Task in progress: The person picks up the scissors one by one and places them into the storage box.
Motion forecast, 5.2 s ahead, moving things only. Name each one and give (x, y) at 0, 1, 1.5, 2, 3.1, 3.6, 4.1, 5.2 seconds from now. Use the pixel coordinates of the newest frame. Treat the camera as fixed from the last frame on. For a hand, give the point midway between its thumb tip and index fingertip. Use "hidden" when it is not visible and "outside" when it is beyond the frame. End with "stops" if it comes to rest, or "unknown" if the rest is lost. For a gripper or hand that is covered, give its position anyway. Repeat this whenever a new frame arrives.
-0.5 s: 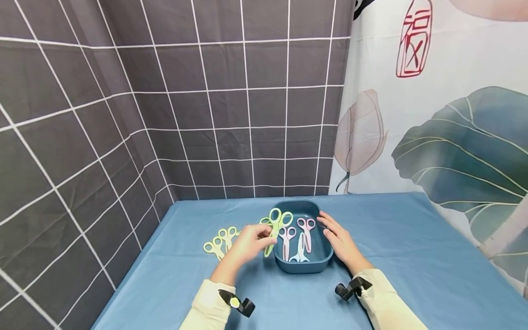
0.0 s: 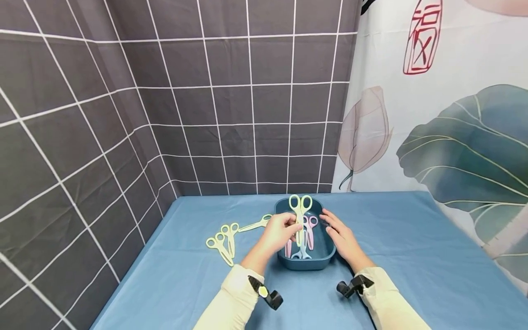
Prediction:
yellow-green scissors: (300, 215) (315, 238) (313, 242) stops
left hand: (304, 229) (316, 252) (314, 254) unknown

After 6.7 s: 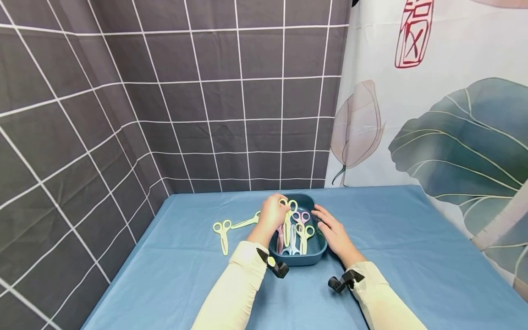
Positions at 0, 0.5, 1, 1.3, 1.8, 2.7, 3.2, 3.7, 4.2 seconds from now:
yellow-green scissors: (288, 218) (301, 225) (305, 231) stops
left hand: (292, 204) (307, 212) (309, 218) (307, 219) (292, 205) (224, 232) (225, 240) stops

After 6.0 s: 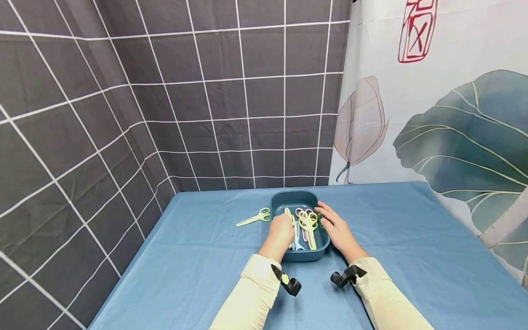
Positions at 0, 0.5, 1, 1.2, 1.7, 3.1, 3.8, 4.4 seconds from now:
yellow-green scissors: (255, 217) (255, 217) (255, 217) (255, 217) (255, 217) (259, 212) (291, 217) hidden

